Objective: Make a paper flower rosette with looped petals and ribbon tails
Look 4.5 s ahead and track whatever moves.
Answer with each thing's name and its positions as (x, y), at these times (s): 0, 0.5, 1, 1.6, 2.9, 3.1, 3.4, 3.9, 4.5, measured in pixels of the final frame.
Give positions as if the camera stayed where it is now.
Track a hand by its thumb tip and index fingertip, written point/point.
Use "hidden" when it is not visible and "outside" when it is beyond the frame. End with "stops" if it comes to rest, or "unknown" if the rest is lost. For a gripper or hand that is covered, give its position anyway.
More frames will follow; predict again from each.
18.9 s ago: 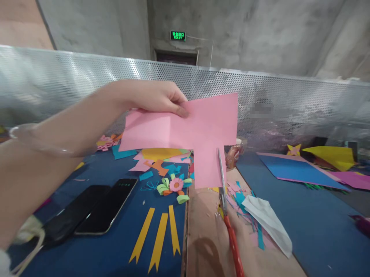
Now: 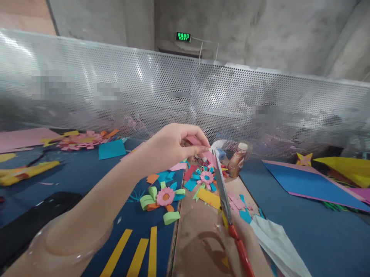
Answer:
scissors with red and yellow handles: (228, 217) (231, 196) (227, 202) stops
narrow pink paper strip: (202, 148) (174, 171) (138, 253) outside (143, 266) (146, 265) (132, 274) outside outside
left hand: (208, 148)/(208, 149) (178, 173)/(174, 167) (144, 252)/(141, 247) outside/(118, 272) outside outside outside outside outside
right hand: (211, 229)/(217, 229) (231, 204)/(232, 201) (225, 208)/(227, 206) (127, 270)/outside (148, 268)/outside (149, 266)/outside (137, 275)/outside outside outside

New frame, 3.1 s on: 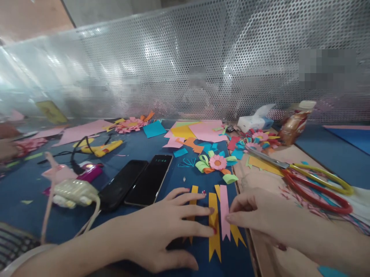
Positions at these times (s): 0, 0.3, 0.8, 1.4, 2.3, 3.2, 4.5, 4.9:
narrow pink paper strip: (224, 212) (219, 216) (215, 219) stops
left hand: (196, 270)/(219, 237) (197, 275)/(216, 227) (196, 267)/(217, 230) (199, 267)/(218, 247) (197, 262)/(218, 247) (192, 261)/(216, 245) (194, 247)/(211, 243) (194, 250)/(215, 240)
right hand: (230, 213)/(233, 225) (224, 217)/(227, 228) (221, 221)/(225, 235) (224, 225)/(226, 238) (227, 227)/(228, 239) (235, 218)/(220, 216) (232, 220)/(218, 215) (233, 218)/(217, 213)

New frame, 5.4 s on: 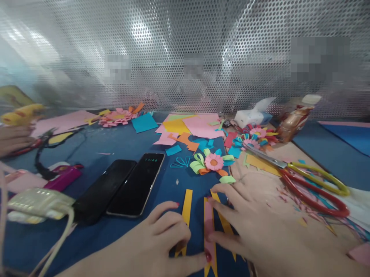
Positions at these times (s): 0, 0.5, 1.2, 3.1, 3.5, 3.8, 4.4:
scissors with red and yellow handles: (286, 168) (286, 168) (281, 165) (331, 163) (313, 173) (313, 179) (312, 179)
narrow pink paper strip: (209, 231) (209, 236) (260, 182) (337, 92) outside (369, 102) (369, 102)
left hand: (183, 269)/(209, 259) (187, 272)/(210, 263) (259, 175)/(255, 181) (341, 100)/(325, 105) outside/(367, 132) outside/(350, 121) outside/(355, 121)
right hand: (211, 227)/(209, 205) (215, 224)/(200, 211) (289, 171)/(279, 164) (349, 170)/(325, 166) (327, 179)/(310, 171) (318, 178)/(303, 176) (325, 177)/(305, 171)

